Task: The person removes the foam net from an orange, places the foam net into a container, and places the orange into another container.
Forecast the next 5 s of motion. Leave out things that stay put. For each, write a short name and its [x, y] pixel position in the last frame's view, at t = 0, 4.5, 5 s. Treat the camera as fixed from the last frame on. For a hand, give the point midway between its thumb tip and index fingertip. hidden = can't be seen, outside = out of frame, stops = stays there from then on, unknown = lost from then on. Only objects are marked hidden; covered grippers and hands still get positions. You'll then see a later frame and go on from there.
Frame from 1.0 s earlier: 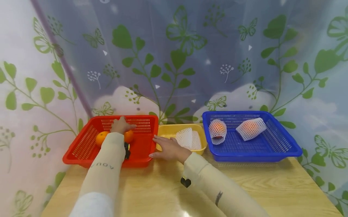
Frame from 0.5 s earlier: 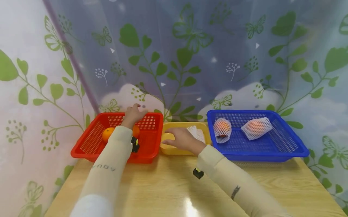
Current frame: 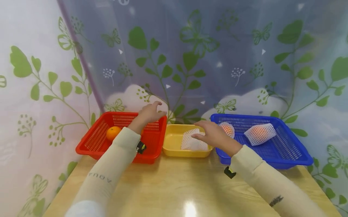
left hand: [165, 108] [221, 148] [221, 148]

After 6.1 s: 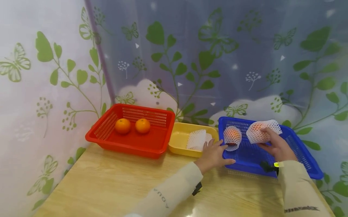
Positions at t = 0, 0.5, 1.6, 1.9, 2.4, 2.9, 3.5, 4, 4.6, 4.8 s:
orange: [260, 131] [255, 128] [222, 150] [215, 153] [205, 156] [201, 168] [199, 181] [199, 183] stops
white foam net: [263, 131] [260, 128] [224, 150] [216, 153] [207, 155] [202, 168] [199, 182] stops
left hand: [229, 151] [227, 144] [216, 140] [211, 147] [202, 149] [198, 160] [197, 173] stops
right hand: [258, 128] [255, 125] [221, 148] [216, 151] [210, 154] [201, 164] [199, 176] [201, 176] [203, 174] [204, 173]

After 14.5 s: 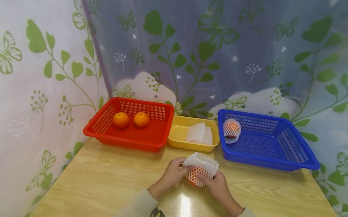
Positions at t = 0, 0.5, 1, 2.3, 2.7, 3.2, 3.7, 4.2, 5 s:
white foam net: [201, 167] [200, 165] [202, 165] [203, 161] [204, 161] [209, 138] [201, 128] [196, 129] [197, 129]
left hand: [193, 162] [192, 162] [193, 167] [195, 161] [199, 165] [199, 169] stops
right hand: [198, 167] [199, 166] [201, 162] [203, 159] [204, 159] [207, 139] [201, 129] [198, 128] [199, 124]

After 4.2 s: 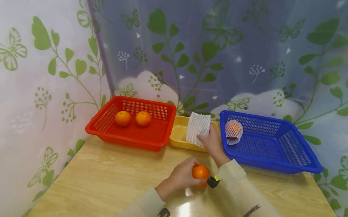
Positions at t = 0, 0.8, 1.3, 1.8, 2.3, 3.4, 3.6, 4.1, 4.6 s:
orange: [200, 175] [198, 176] [198, 175] [197, 176] [197, 176] [184, 182] [177, 176] [160, 162] [155, 139]
white foam net: [198, 129] [199, 130] [198, 132] [201, 130] [204, 135] stops
left hand: [200, 170] [199, 170] [199, 171] [197, 171] [197, 171] [186, 174] [178, 170] [163, 154] [153, 128]
right hand: [200, 128] [201, 125] [198, 130] [196, 134] [195, 139] [177, 128] [172, 129] [164, 134] [166, 134]

